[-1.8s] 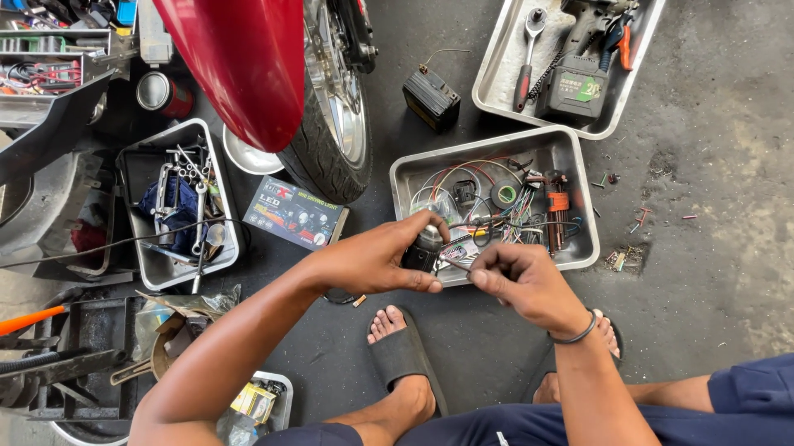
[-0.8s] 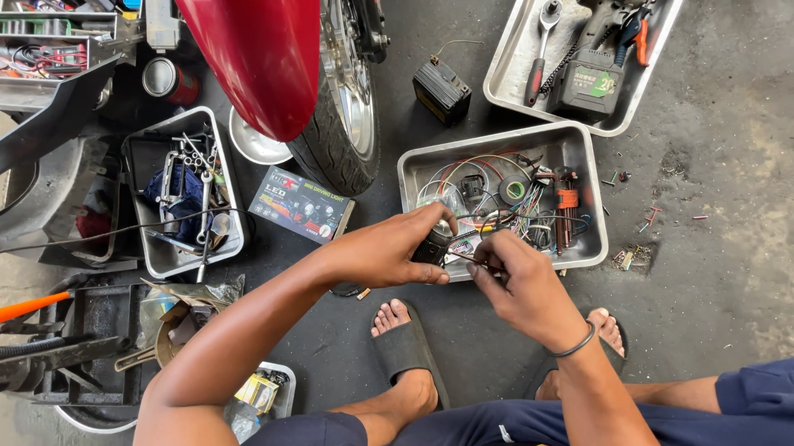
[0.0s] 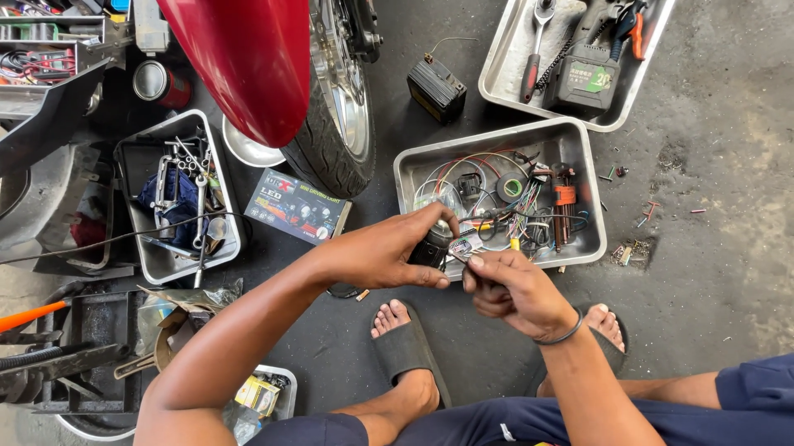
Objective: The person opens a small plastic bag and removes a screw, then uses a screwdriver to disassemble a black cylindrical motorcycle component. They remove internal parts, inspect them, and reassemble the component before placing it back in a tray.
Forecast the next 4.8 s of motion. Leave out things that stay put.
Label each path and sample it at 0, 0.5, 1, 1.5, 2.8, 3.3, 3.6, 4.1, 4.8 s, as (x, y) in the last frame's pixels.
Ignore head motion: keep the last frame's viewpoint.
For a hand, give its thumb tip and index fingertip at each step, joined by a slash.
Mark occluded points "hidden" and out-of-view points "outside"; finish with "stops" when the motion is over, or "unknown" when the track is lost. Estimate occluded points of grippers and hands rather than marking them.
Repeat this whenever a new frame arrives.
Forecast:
black cylindrical LED light with cable: (431, 250) (427, 254) (426, 244) (427, 230) (418, 221) (415, 219) (416, 224) (424, 218) (421, 212)
thin metal screwdriver tool: (459, 258) (455, 266) (458, 260) (473, 242) (468, 229) (480, 233) (481, 234) (523, 210) hidden
left hand: (446, 286)/(454, 234) (438, 290)/(451, 240) (441, 280)/(448, 232) (445, 267)/(450, 217) (436, 254)/(436, 206) (434, 251)/(435, 203) (434, 253)/(434, 209) (448, 255)/(443, 209) (415, 198)/(450, 194)
right hand: (474, 260)/(469, 288) (467, 273)/(464, 291) (464, 262)/(450, 279) (471, 244)/(486, 248) (499, 231)/(506, 241) (527, 242)/(526, 238) (532, 233)/(522, 236) (589, 214)/(582, 214) (498, 220)/(504, 197)

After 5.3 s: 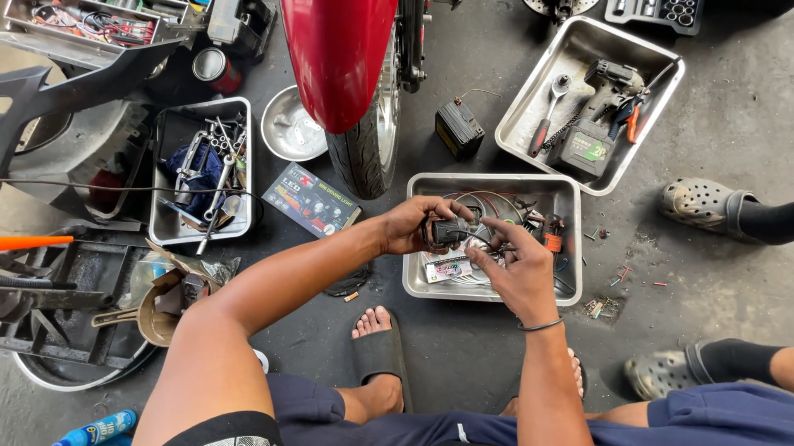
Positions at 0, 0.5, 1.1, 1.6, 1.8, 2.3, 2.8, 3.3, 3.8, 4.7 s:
black cylindrical LED light with cable: (449, 230) (451, 241) (479, 231) (464, 232) (465, 230) (455, 237) (466, 234) (459, 266) hidden hidden
yellow cigarette pack: (227, 373) (227, 373) (227, 373) (227, 373) (227, 373) (227, 373) (227, 376) (349, 297) (404, 287) (419, 278)
left hand: (448, 215)/(470, 216) (469, 213)/(468, 223) (472, 227)/(472, 224) (454, 227)/(443, 223) (375, 251)/(377, 245) (203, 359)/(186, 362) (232, 394)/(213, 365) (357, 326)/(356, 274) (407, 318)/(409, 260) (400, 286)/(399, 286)
right hand: (467, 249)/(484, 223) (455, 258)/(465, 231) (474, 250)/(490, 225) (464, 251)/(475, 227) (473, 244)/(481, 223) (459, 248)/(469, 228) (466, 251)/(475, 231) (457, 278)/(466, 262) (424, 283)/(417, 256) (422, 305)/(418, 287)

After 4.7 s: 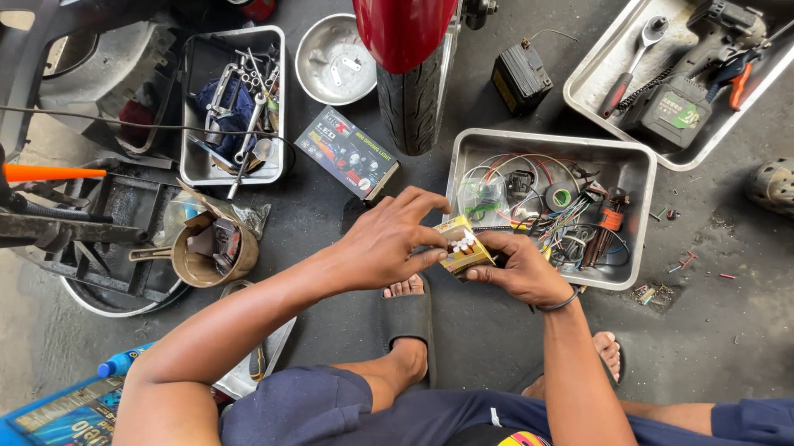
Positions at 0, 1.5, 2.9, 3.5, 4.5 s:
yellow cigarette pack: (463, 245) (475, 223) (502, 255) (598, 214) (482, 195)
left hand: (443, 254)/(441, 254) (468, 205)/(466, 190) outside (500, 217)/(508, 153) (460, 260)/(494, 172)
right hand: (462, 274)/(458, 254) (464, 236)/(468, 218) (458, 265)/(456, 251) (507, 220)/(508, 201) (467, 220)/(469, 204)

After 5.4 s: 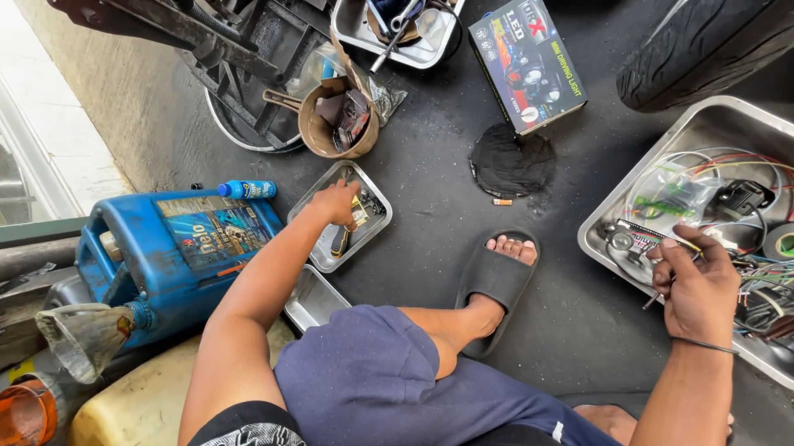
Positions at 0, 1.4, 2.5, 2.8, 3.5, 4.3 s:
black cylindrical LED light with cable: (628, 243) (626, 238) outside (791, 279) outside outside
thin metal screwdriver tool: (655, 295) hidden (778, 346) outside hidden hidden
left hand: (355, 232)/(358, 189) (595, 235)/(625, 231) (734, 265)/(785, 247) (725, 274)/(788, 255) outside (793, 319)/outside
right hand: (668, 241)/(679, 234) (772, 337)/(777, 327) (743, 304)/(755, 297) (767, 310)/outside outside outside

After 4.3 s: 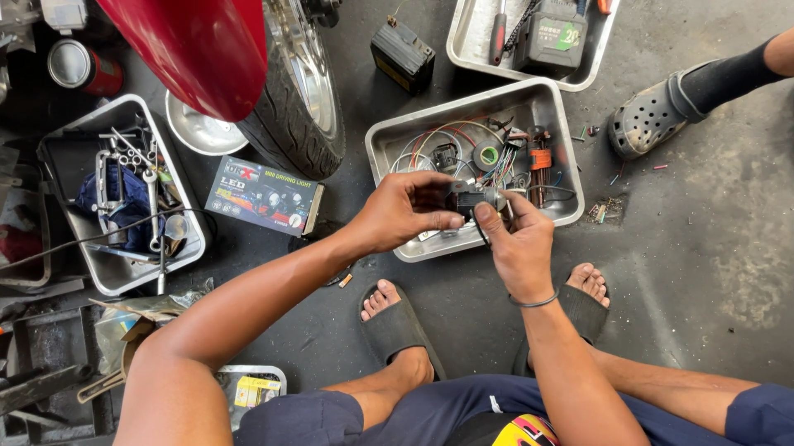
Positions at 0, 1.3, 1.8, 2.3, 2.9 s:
black cylindrical LED light with cable: (476, 202) (581, 169) (503, 206) (469, 212) (434, 218)
left hand: (460, 224)/(458, 182) (390, 178)/(404, 172) (543, 133)/(550, 115) unknown
right hand: (479, 204)/(489, 197) (612, 175)/(575, 178) (496, 201)/(504, 207) (476, 197)/(483, 195) (439, 220)/(450, 209)

